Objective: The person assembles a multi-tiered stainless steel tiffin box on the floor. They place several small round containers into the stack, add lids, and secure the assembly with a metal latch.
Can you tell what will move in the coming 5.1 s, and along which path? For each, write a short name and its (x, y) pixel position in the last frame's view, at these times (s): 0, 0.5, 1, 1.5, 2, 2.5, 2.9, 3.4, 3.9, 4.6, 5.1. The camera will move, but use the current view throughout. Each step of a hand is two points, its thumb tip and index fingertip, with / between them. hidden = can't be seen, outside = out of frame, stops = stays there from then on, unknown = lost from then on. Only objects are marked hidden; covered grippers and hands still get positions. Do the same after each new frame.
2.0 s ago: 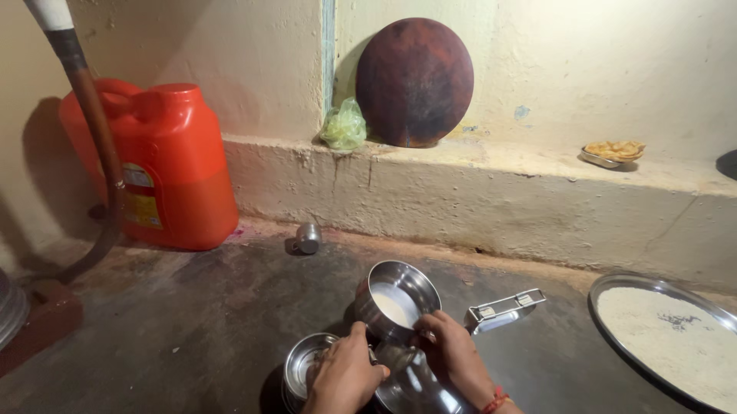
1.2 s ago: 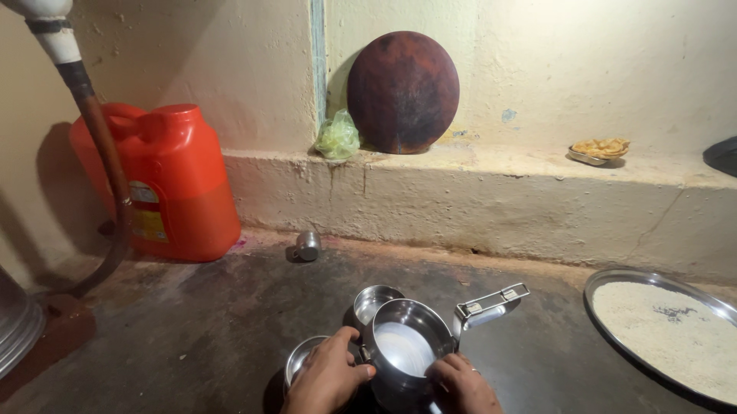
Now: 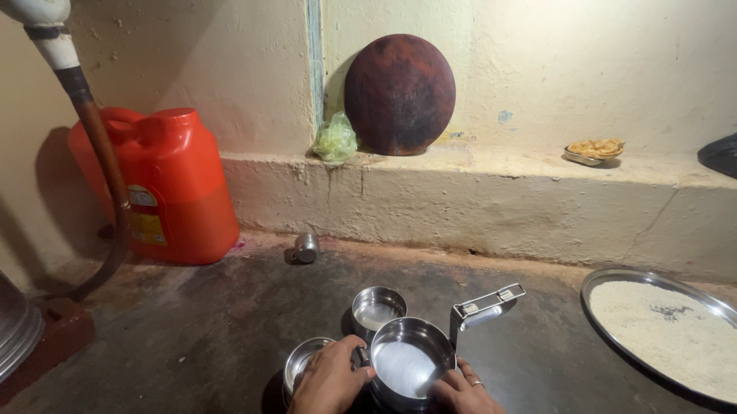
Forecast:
small steel lid with clip: (312, 365) (312, 365) (312, 365) (318, 365) (317, 365) (315, 361) (309, 342) (276, 335) (259, 366) (252, 386) (252, 386)
left hand: (373, 373)/(361, 352) (371, 370)/(357, 347) (358, 373)/(346, 330) (341, 379)/(326, 343) (334, 400)/(328, 372) (330, 390)/(329, 362) (312, 364)/(307, 348) (283, 348)/(278, 340) (259, 372)/(253, 363) (307, 385)/(291, 360) (321, 386)/(322, 380)
right hand: (436, 406)/(424, 385) (435, 402)/(429, 384) (435, 399)/(428, 388) (434, 395)/(431, 383) (436, 385)/(435, 381) (434, 382)/(437, 382) (433, 385)/(437, 384) (433, 391)/(430, 383) (434, 400)/(428, 382) (436, 395)/(430, 382) (436, 390)/(431, 380)

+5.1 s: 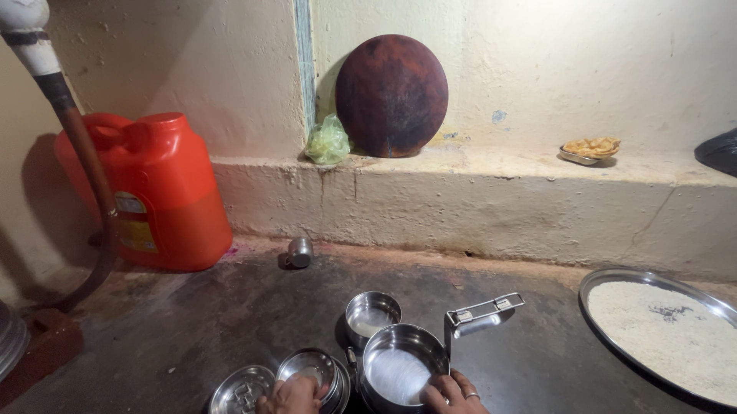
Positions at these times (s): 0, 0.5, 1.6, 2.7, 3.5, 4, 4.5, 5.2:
small shallow steel dish: (306, 375) (293, 350) (250, 385) (248, 392) stops
small round steel container: (311, 386) (311, 386) (311, 386) (311, 378) (313, 366) (309, 339) (301, 331) (305, 340)
left hand: (315, 394)/(316, 388) (306, 371)/(305, 368) (271, 393)/(260, 379) (321, 406)/(322, 391) (316, 390)/(322, 374) (311, 369)/(319, 355) (297, 356)/(308, 343) (302, 352)/(318, 344)
right hand: (433, 397)/(428, 386) (430, 393)/(431, 389) (429, 393)/(429, 390) (430, 391)/(429, 388) (429, 392)/(429, 387) (431, 390)/(431, 385) (429, 389)/(427, 377) (408, 381)/(412, 351)

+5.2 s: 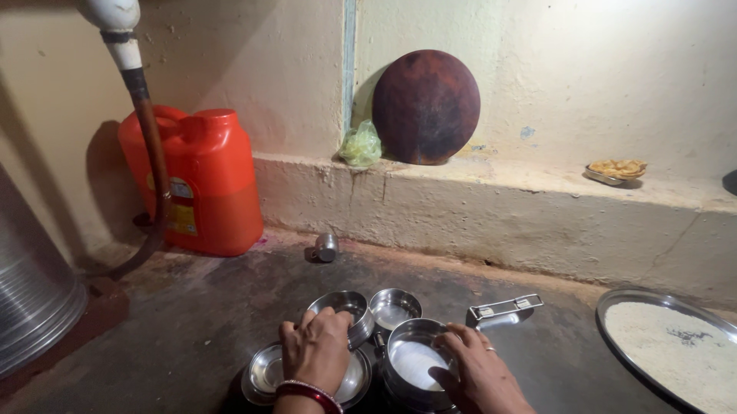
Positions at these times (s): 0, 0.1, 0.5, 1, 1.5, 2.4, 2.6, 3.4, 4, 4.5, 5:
small round steel container: (340, 317) (340, 318) (343, 313) (327, 299) (305, 291) (299, 309) (299, 312) (311, 314) (298, 309) stops
left hand: (334, 330)/(348, 325) (334, 333)/(346, 333) (341, 330)/(352, 331) (345, 313)/(346, 315) (302, 306)/(306, 284) (286, 282)/(279, 274) (289, 280)/(280, 274) (293, 284)/(278, 275) (287, 285)/(273, 281) stops
right hand: (429, 371)/(434, 343) (430, 367)/(435, 337) (400, 339)/(405, 301) (353, 335)/(347, 285) (335, 319)/(336, 315) (311, 330)/(317, 332) (302, 329)/(313, 321) (319, 340)/(323, 330) (314, 376)/(314, 357) (318, 402)/(322, 396) outside/(329, 390)

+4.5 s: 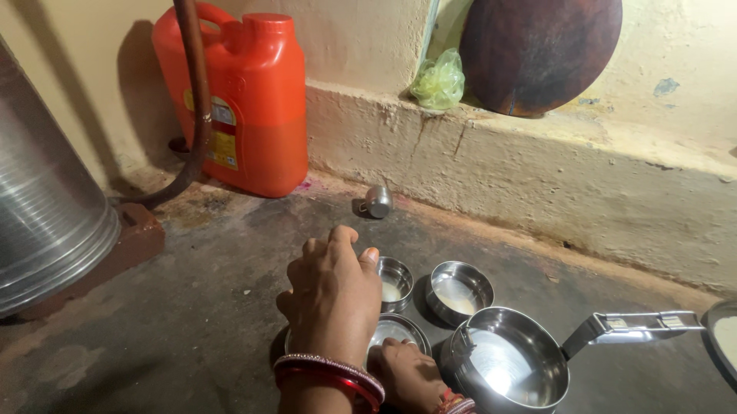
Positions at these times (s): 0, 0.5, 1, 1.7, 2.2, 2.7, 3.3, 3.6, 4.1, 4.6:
round steel tiffin lid: (389, 351) (389, 349) (380, 333) (374, 270) (373, 241) (365, 220) (362, 220) (362, 219) (357, 215) (348, 207)
round steel tiffin lid: hidden hidden hidden (384, 352) (384, 352) (384, 352) (389, 346) (388, 330) (377, 291) (414, 243)
left hand: (372, 250)/(347, 239) (373, 254)/(346, 242) (381, 254)/(354, 243) (374, 239)/(327, 238) (358, 253)/(334, 236) (343, 227)/(313, 215) (343, 224)/(312, 211) (345, 222)/(316, 213) (336, 220)/(313, 209) (326, 221)/(308, 204)
right hand: (370, 374)/(373, 366) (380, 391)/(378, 359) (375, 344)/(383, 317) (379, 308)/(389, 290) (386, 294)/(390, 275) (379, 362)/(379, 341) (386, 385)/(384, 367) (383, 352)/(389, 341) (387, 308)/(395, 314) (427, 253)/(429, 259)

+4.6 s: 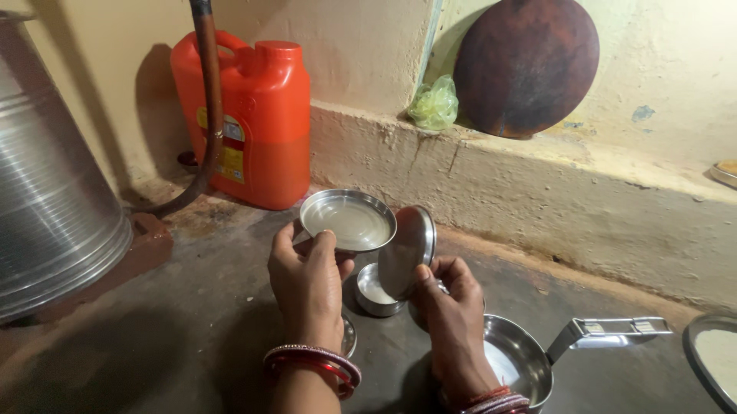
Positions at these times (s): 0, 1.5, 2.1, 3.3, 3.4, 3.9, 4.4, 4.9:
round steel tiffin lid: (348, 220) (432, 270) (426, 278) (438, 289) (437, 289) (439, 295) (443, 298) (446, 297)
round steel tiffin lid: (407, 253) (553, 300) (540, 333) (524, 360) (524, 360) (536, 371) (541, 377) (549, 378)
left hand: (327, 233)/(311, 217) (411, 281)/(399, 269) (406, 291)/(395, 284) (420, 300)/(400, 292) (420, 300)/(399, 291) (422, 305)/(399, 295) (427, 306)/(410, 296) (428, 305)/(415, 296)
right hand: (422, 264)/(424, 270) (516, 327)/(521, 326) (507, 361)/(501, 340) (506, 401)/(497, 382) (509, 401)/(499, 386) (513, 404)/(508, 400) (514, 410)/(508, 406) (512, 411)/(504, 407)

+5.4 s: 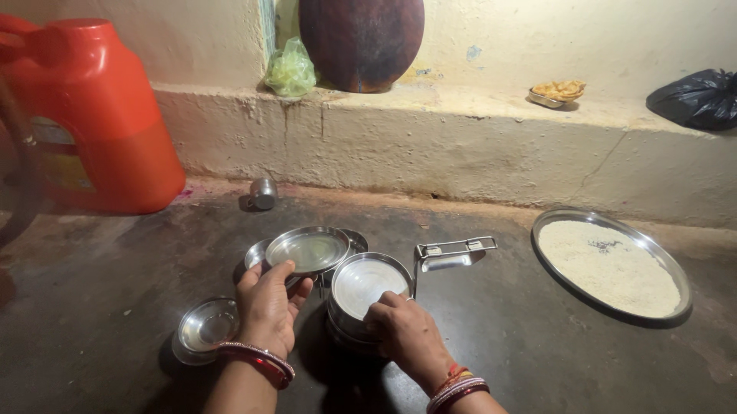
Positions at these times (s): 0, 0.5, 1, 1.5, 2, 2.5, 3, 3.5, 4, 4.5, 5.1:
round steel tiffin lid: (307, 250) (307, 250) (304, 250) (304, 251) (301, 251) (301, 251) (299, 249) (287, 248) (271, 251) stops
left hand: (290, 261)/(285, 254) (289, 262)/(281, 258) (287, 262)/(282, 257) (287, 263)/(279, 258) (285, 264)/(271, 264) (285, 266)/(268, 267) (283, 266)/(260, 267) (274, 265)/(262, 263) (260, 269)/(255, 262) (254, 272)/(251, 270) (256, 269)/(259, 266)
right hand: (384, 340)/(371, 324) (378, 329)/(369, 321) (375, 330)/(369, 321) (377, 331)/(368, 319) (371, 323)/(368, 317) (374, 324)/(369, 318) (387, 317)/(371, 293) (379, 317)/(372, 304) (378, 317)/(372, 305) (365, 314)/(375, 306) (369, 309)/(372, 299)

